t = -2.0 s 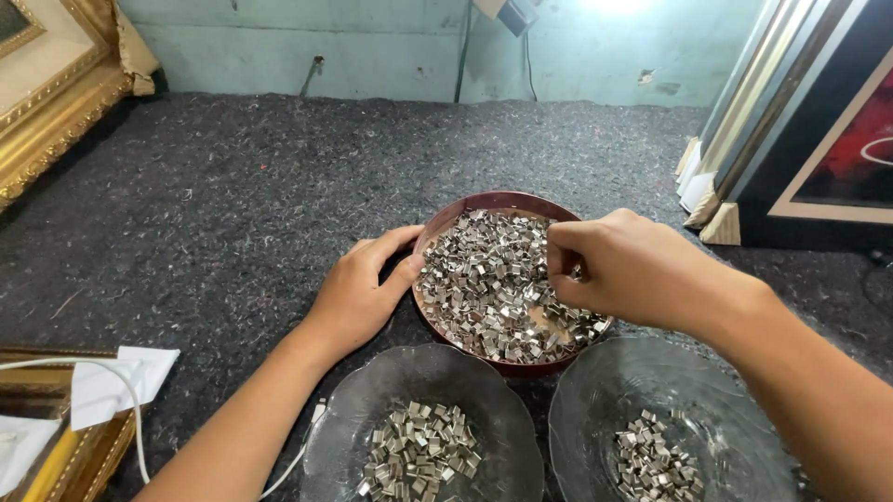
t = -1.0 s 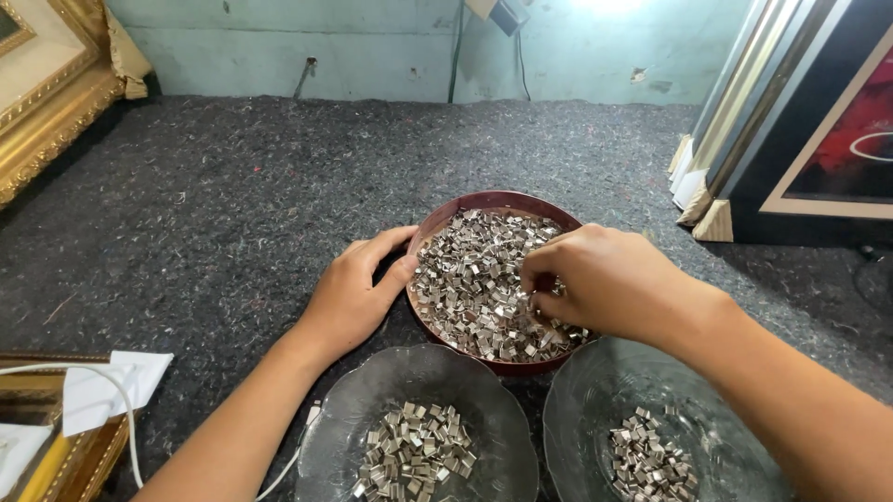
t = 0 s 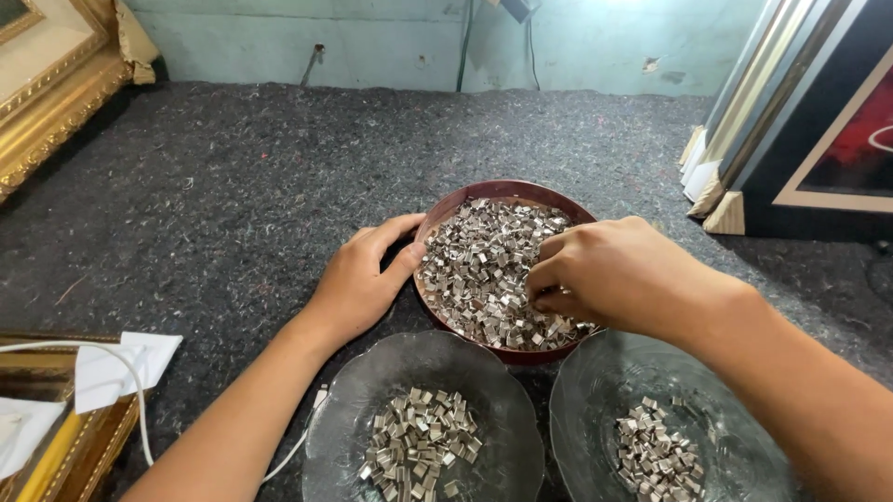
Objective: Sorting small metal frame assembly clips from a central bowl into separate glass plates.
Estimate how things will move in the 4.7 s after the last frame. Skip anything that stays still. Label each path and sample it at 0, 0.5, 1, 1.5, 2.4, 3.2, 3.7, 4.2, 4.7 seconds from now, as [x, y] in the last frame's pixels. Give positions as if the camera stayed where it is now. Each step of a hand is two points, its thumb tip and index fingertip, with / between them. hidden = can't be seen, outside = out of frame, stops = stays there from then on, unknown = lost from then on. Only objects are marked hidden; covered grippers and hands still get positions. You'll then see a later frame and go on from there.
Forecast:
right hand: [538, 308]/[541, 305] [467, 380]/[448, 366] [546, 263]/[531, 250] [576, 300]/[549, 294] [581, 306]/[572, 309] [560, 298]/[554, 298] [554, 304]/[551, 308] [560, 293]/[556, 293] [557, 292]/[565, 304]

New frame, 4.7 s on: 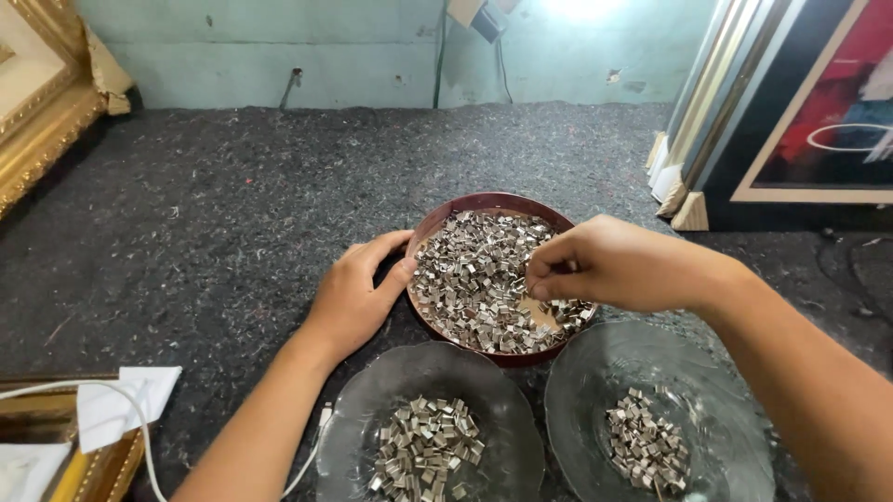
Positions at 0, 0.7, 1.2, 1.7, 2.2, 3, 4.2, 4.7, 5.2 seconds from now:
small silver metal clips: [530, 290] [654, 427] [472, 429] hidden hidden hidden hidden hidden hidden
small silver metal clips: hidden hidden hidden hidden hidden [534, 309] [519, 329] [468, 400] [643, 352]
right hand: [537, 301]/[544, 311] [652, 440]/[649, 457] [484, 429]/[472, 436] [676, 404]/[643, 386] [602, 298]/[581, 291] [548, 316]/[547, 312] [523, 337]/[509, 330] [473, 420]/[450, 395] [657, 353]/[627, 351]

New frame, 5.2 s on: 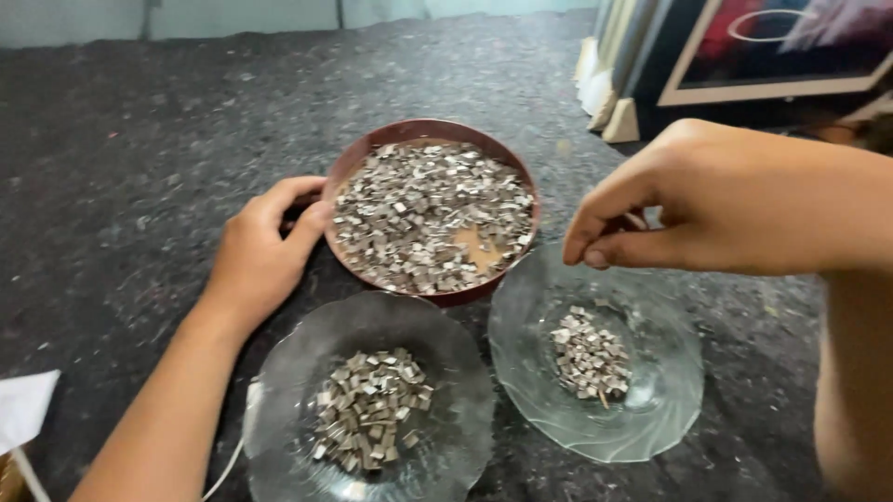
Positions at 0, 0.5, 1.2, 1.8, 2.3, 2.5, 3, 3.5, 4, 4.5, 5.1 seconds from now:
small silver metal clips: [580, 261] [592, 281] hidden hidden hidden hidden hidden hidden hidden hidden hidden
small silver metal clip: hidden hidden hidden [376, 383] [452, 322] [575, 308] hidden hidden hidden hidden hidden
small silver metal clips: hidden hidden hidden hidden hidden hidden hidden hidden hidden [464, 263] [444, 241]
right hand: [593, 259]/[565, 263] [608, 273]/[589, 291] [391, 388]/[382, 373] [376, 393]/[377, 378] [460, 330]/[469, 337] [588, 303]/[575, 310] [537, 245]/[460, 269] [475, 197]/[460, 197] [469, 223]/[466, 235] [469, 263]/[463, 263] [457, 244]/[439, 245]

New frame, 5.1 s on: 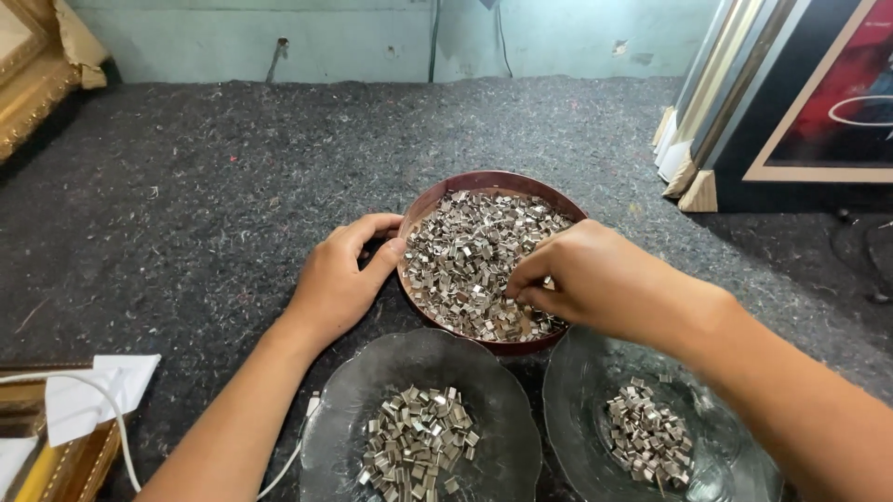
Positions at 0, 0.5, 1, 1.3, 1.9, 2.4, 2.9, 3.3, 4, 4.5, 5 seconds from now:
small silver metal clips: [512, 296] [508, 306] [464, 335] hidden hidden hidden hidden hidden hidden hidden hidden
small silver metal clips: hidden hidden hidden hidden hidden hidden hidden hidden [497, 303] [510, 296] [521, 299]
right hand: [524, 300]/[506, 298] [509, 318]/[516, 314] [471, 346]/[463, 336] [458, 360]/[427, 321] [582, 247]/[519, 263] [546, 293]/[459, 298] [498, 315]/[479, 302] [499, 317]/[455, 311] [508, 311]/[488, 303] [518, 295]/[516, 296] [528, 306]/[519, 300]

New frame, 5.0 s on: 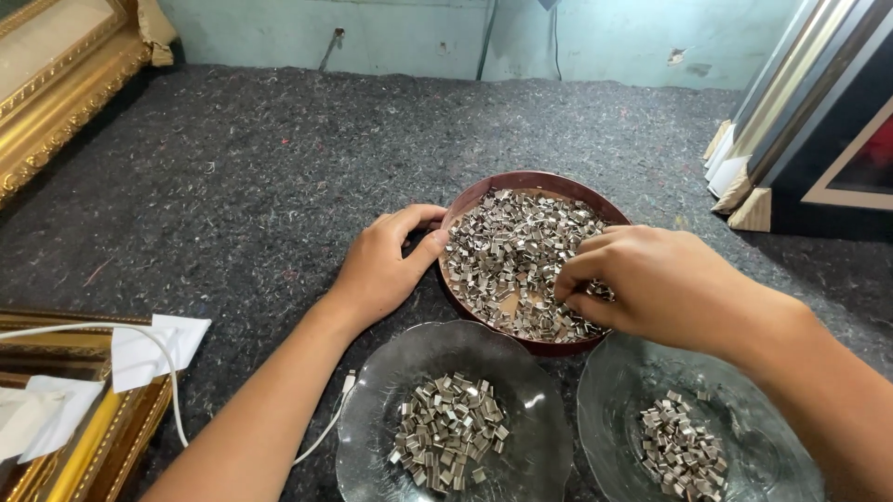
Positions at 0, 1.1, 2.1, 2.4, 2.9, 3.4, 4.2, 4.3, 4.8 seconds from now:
small silver metal clips: [562, 298] [577, 299] [522, 308] hidden hidden hidden hidden hidden hidden
small silver metal clips: hidden hidden hidden hidden hidden [515, 296] [513, 288] [515, 293] [477, 335]
left hand: [443, 233]/[447, 213] [444, 233]/[448, 213] [444, 235]/[448, 213] [443, 233]/[447, 218] [448, 232]/[449, 201] [508, 300]/[515, 294] [496, 289]/[504, 289] [503, 294]/[506, 292] [455, 335]/[472, 333]
right hand: [569, 306]/[560, 299] [584, 303]/[576, 298] [530, 310]/[522, 308] [503, 362]/[464, 345] [608, 205]/[603, 202] [612, 209]/[609, 195] [614, 210]/[609, 199] [614, 210]/[609, 198] [608, 211]/[602, 203]

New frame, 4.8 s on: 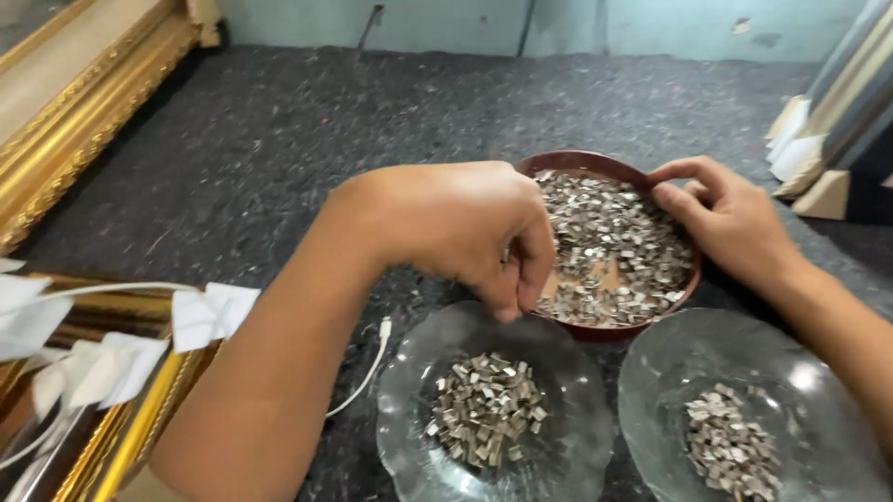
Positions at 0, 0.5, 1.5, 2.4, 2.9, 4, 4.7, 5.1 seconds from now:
small silver metal clips: hidden hidden [555, 276] [573, 265] [521, 337] hidden hidden hidden
small silver metal clips: hidden hidden hidden hidden hidden [541, 252] [541, 227] [541, 234]
left hand: [498, 312]/[515, 311] [531, 247]/[539, 252] [546, 281]/[554, 272] [563, 272]/[554, 274] [499, 348]/[550, 323] [531, 255]/[544, 258] [527, 228]/[535, 226] [526, 233]/[535, 236]

